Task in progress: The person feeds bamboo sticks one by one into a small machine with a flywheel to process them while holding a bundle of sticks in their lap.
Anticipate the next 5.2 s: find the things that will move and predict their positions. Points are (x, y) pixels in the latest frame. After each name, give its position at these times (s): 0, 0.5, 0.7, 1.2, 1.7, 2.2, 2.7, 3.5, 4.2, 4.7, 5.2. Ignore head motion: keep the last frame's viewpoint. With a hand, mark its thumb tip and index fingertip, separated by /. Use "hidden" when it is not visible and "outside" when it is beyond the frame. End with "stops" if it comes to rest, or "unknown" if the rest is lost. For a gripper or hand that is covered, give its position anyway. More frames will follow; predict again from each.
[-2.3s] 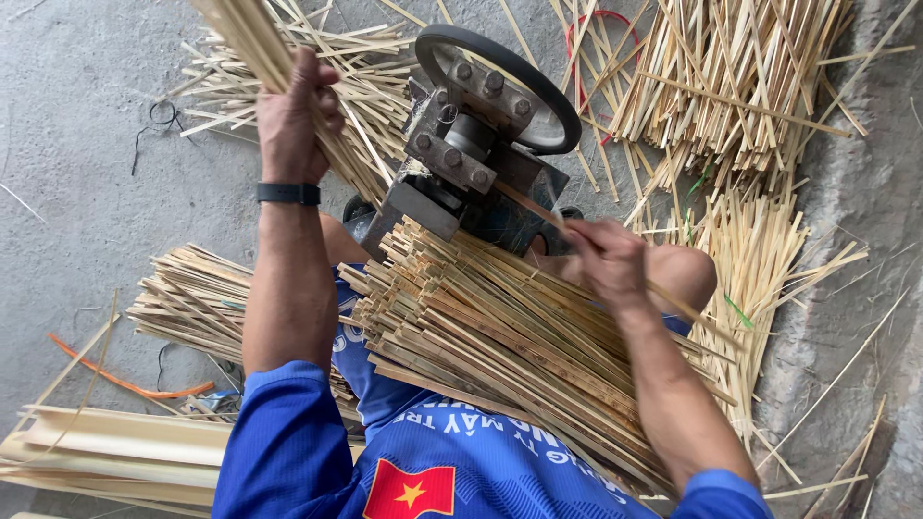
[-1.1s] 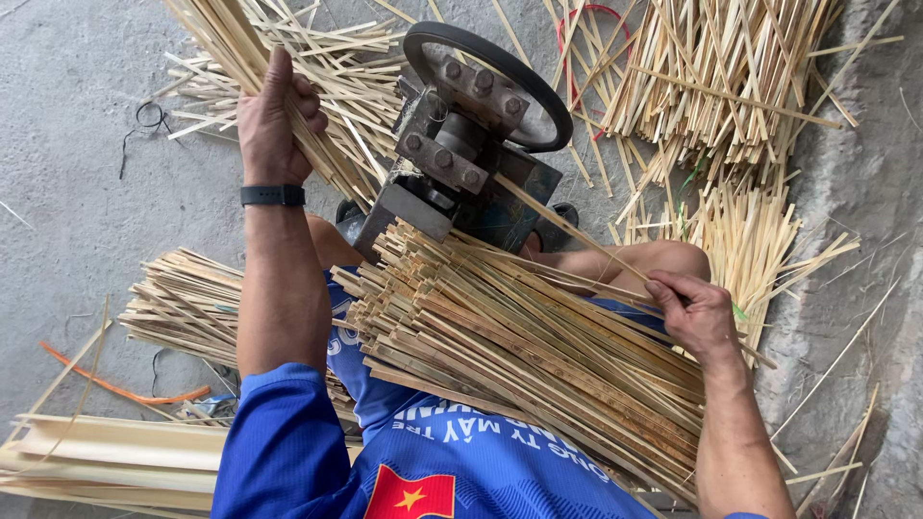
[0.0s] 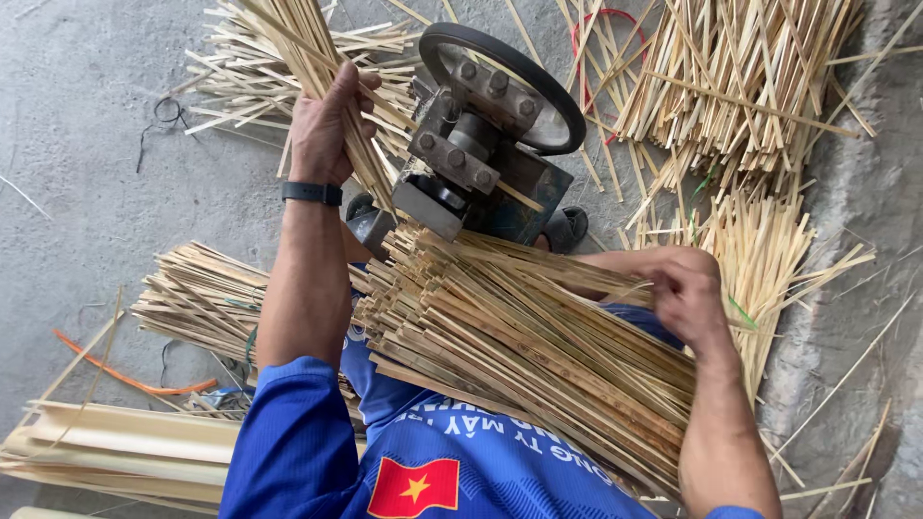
bundle of pale bamboo strips: (329, 84) (272, 88) (317, 87) (314, 82) (268, 47) (314, 81) (328, 81) (309, 95) (327, 104) (326, 97) (306, 101)
thin bamboo stick: (555, 270) (621, 262) (476, 169) (314, 68) hidden hidden hidden hidden hidden hidden hidden
thin bamboo stick: hidden (533, 256) (591, 261) (682, 276) (622, 256) (601, 238) (325, 68) hidden hidden hidden hidden
thin bamboo stick: hidden hidden hidden hidden hidden hidden hidden (631, 272) (519, 197) (334, 74) hidden
left hand: (343, 67)/(352, 76) (263, 49)/(279, 66) (334, 69)/(334, 69) (316, 39)/(326, 52) outside (327, 55)/(327, 59) (326, 49)/(335, 59) (323, 75)/(327, 67) (352, 89)/(347, 73) (337, 69)/(341, 64) (300, 64)/(312, 76)
right hand: (648, 271)/(643, 284) (638, 278)/(636, 272) (590, 265)/(603, 237) (712, 314)/(718, 305) (633, 269)/(636, 264) (583, 234)/(587, 216) (608, 302)/(607, 296) (640, 280)/(642, 269) (575, 231)/(576, 225) (593, 320)/(600, 303) (633, 277)/(625, 265)

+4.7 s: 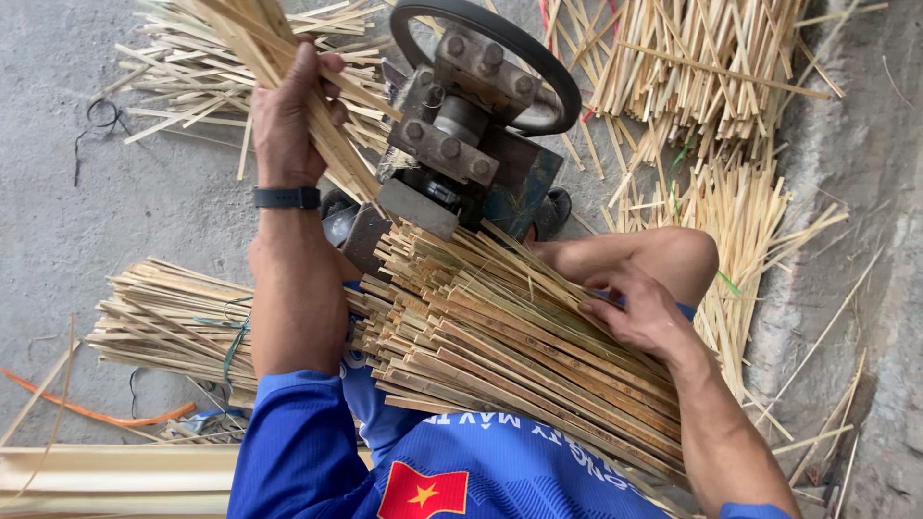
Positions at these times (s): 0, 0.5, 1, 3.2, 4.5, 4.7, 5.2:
bundle of pale bamboo strips: (296, 84) (273, 90) (287, 89) (235, 23) (276, 77) stops
thin bamboo stick: hidden (643, 267) (477, 169) hidden hidden hidden hidden
thin bamboo stick: hidden hidden hidden hidden (606, 239) (457, 149) (291, 58)
left hand: (306, 52)/(309, 46) (263, 46)/(277, 60) (303, 61)/(302, 48) outside (282, 47)/(295, 37) (296, 46)/(294, 32) (258, 30)/(280, 36)
right hand: (589, 308)/(595, 290) (632, 264)/(623, 252) (565, 237)/(568, 187) (561, 229)/(563, 203) (566, 221)/(566, 208) (583, 250)/(586, 239) (590, 305)/(590, 288)

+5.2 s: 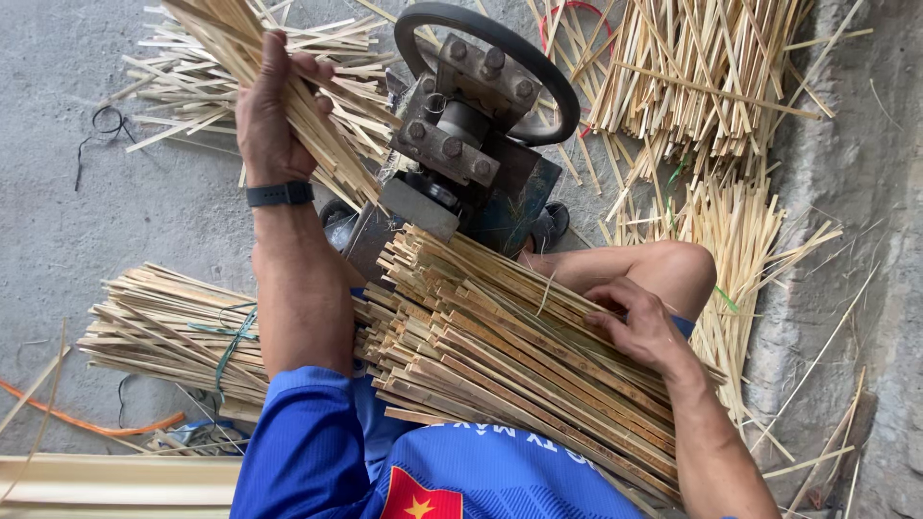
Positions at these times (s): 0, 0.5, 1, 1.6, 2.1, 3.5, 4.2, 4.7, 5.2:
bundle of pale bamboo strips: (281, 87) (269, 87) (283, 86) (286, 81) (253, 77) (278, 94) (193, 87) (289, 89) (228, 69)
thin bamboo stick: hidden (618, 284) (491, 179) (290, 52) hidden hidden hidden hidden hidden
thin bamboo stick: hidden hidden hidden (602, 279) (647, 274) hidden hidden hidden hidden
thin bamboo stick: hidden hidden hidden hidden hidden hidden (640, 266) (368, 104) hidden
left hand: (265, 41)/(286, 48) (261, 46)/(271, 39) (308, 66)/(301, 48) (291, 46)/(301, 42) (227, 28)/(246, 35) (291, 61)/(291, 51) (172, 42)/(198, 53) (298, 56)/(306, 43) (222, 38)/(228, 28)
right hand: (588, 314)/(587, 297) (641, 293)/(639, 284) (615, 260)/(617, 246) (643, 311)/(644, 300) (682, 295)/(682, 287) (587, 257)/(594, 231) (641, 266)/(643, 257) (585, 264)/(595, 249) (745, 254)/(732, 256)

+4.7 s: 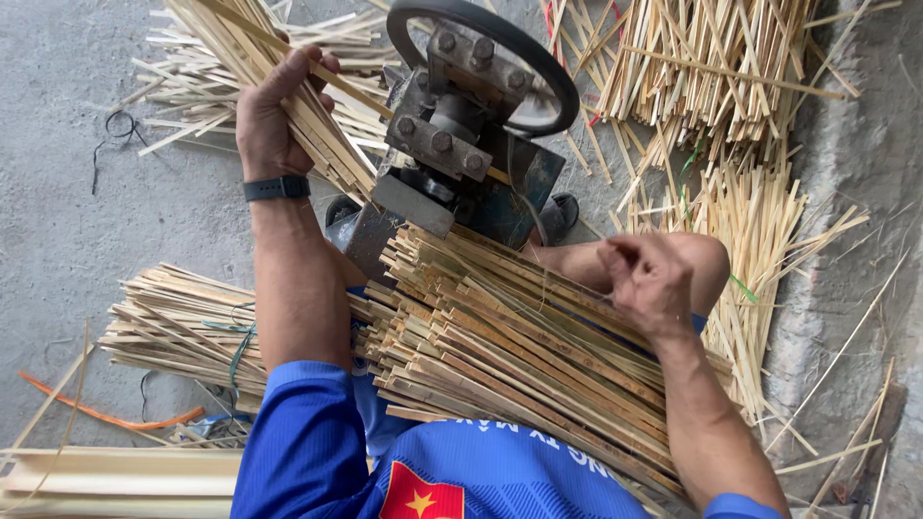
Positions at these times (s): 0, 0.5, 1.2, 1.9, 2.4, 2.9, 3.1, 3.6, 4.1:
bundle of pale bamboo strips: (288, 89) (229, 72) (229, 68) (273, 78) (272, 85) (283, 83) (297, 71) (160, 103) (231, 101)
thin bamboo stick: hidden hidden hidden (622, 244) (470, 160) (288, 53) hidden hidden hidden
thin bamboo stick: hidden hidden hidden hidden hidden (647, 269) (650, 262) (651, 258) (643, 250)
left hand: (296, 55)/(305, 42) (221, 40)/(228, 30) (232, 47)/(228, 16) (302, 62)/(280, 37) (295, 67)/(285, 45) (284, 46)/(288, 30) (296, 22)/(303, 23) (153, 69)/(171, 67) (252, 85)/(259, 87)
right hand: (592, 256)/(602, 241) (758, 242)/(743, 245) (602, 297)/(602, 284) (631, 254)/(636, 251) (608, 247)/(613, 224) (678, 277)/(679, 269) (663, 268)/(663, 263) (666, 259)/(668, 251) (638, 248)/(635, 243)

